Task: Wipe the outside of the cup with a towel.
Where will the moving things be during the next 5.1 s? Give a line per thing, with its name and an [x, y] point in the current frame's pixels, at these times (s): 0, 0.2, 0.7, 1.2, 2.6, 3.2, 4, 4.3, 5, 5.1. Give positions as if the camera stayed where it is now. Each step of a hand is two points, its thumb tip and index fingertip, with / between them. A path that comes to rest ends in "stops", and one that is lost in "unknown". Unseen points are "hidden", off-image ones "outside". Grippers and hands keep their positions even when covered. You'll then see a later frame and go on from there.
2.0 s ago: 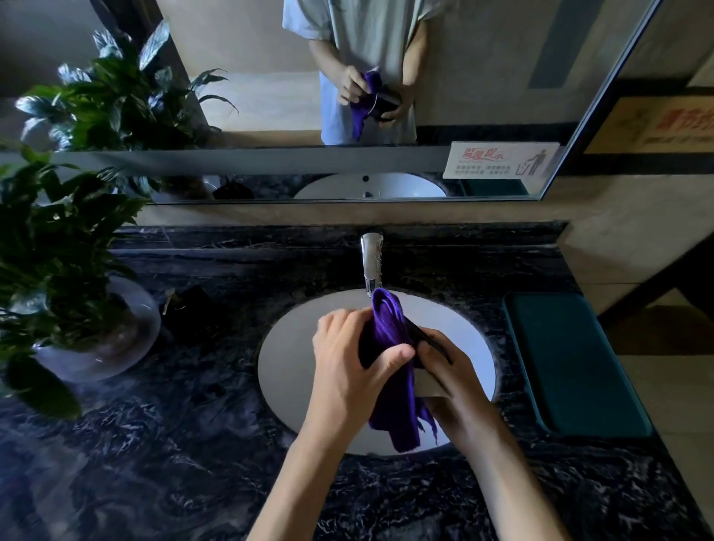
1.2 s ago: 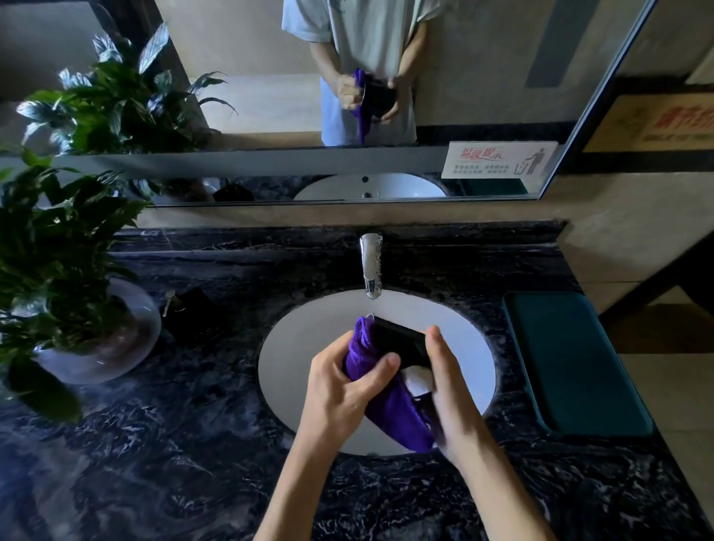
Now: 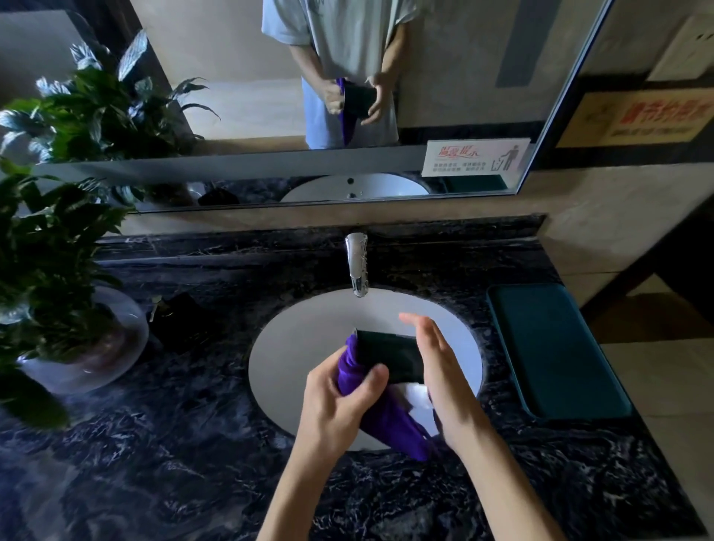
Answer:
dark green metal cup: [389, 358] [386, 360] [387, 354] [397, 343] [399, 366] [402, 356] [414, 334] [416, 324] [405, 339] [413, 337]
purple towel: [380, 404] [394, 411] [392, 404] [387, 390] [380, 400] [333, 349] [377, 383] [385, 382] [387, 414] [390, 416]
left hand: [381, 363]/[388, 356] [386, 368]/[393, 366] [380, 355]/[391, 363] [382, 338]/[387, 355] [389, 359]/[390, 371] [283, 307]/[320, 314] [347, 333]/[378, 329] [337, 341]/[378, 333] [368, 354]/[395, 349] [375, 356]/[397, 354]
right hand: [414, 321]/[389, 313] [405, 329]/[399, 348] [405, 318]/[401, 335] [407, 340]/[400, 320] [391, 330]/[388, 363] [414, 337]/[390, 330] [404, 334]/[424, 286] [396, 344]/[429, 293] [377, 359]/[407, 308] [390, 352]/[418, 306]

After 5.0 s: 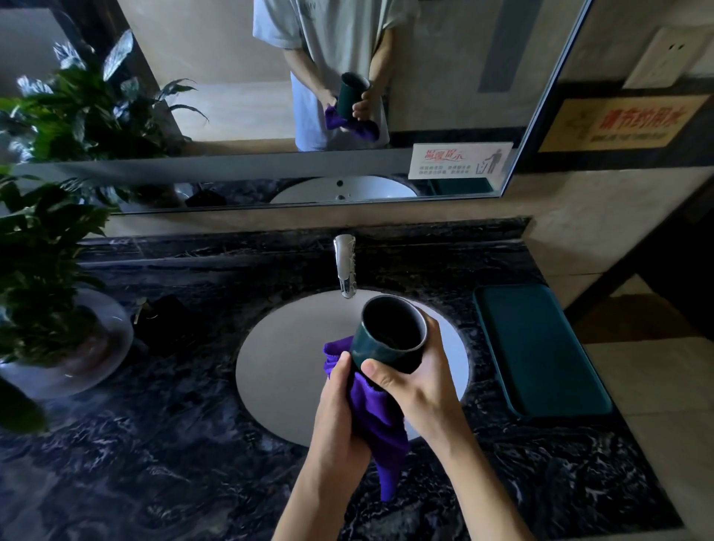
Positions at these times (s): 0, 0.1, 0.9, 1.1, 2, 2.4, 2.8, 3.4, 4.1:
dark green metal cup: [389, 338] [398, 336] [382, 350] [390, 349] [407, 377] [410, 388] [422, 397] [408, 402] [412, 402]
purple towel: [373, 413] [375, 415] [395, 437] [401, 436] [497, 423] [504, 454] [558, 464] [481, 444] [477, 470]
left hand: [354, 354]/[381, 349] [360, 356]/[383, 354] [418, 385]/[394, 353] [419, 378]/[406, 362] [442, 400]/[412, 355] [440, 411]/[417, 367] [453, 418]/[426, 372] [437, 417]/[411, 379] [440, 426]/[415, 382]
right hand: [362, 359]/[392, 308] [375, 351]/[403, 306] [421, 369]/[398, 345] [426, 392]/[415, 390] [502, 417]/[489, 390] [500, 440]/[500, 428] [562, 457]/[577, 460] [441, 466]/[448, 440] [459, 463]/[470, 430]

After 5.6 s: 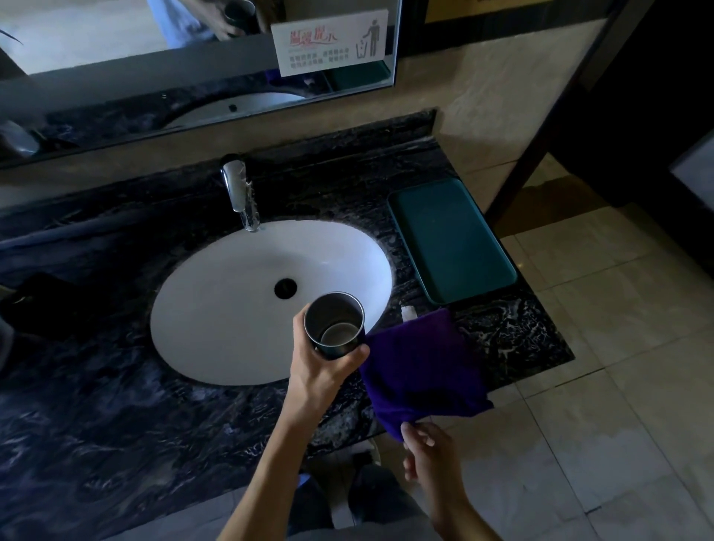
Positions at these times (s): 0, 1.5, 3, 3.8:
dark green metal cup: [335, 327] [325, 323] [474, 224] [460, 225]
left hand: [371, 347]/[328, 302] [360, 347]/[320, 298] [414, 349]/[388, 330] [413, 348]/[385, 330]
right hand: [404, 425]/[404, 445] [367, 350]/[374, 323] [455, 239]/[483, 213] [444, 246]/[476, 214]

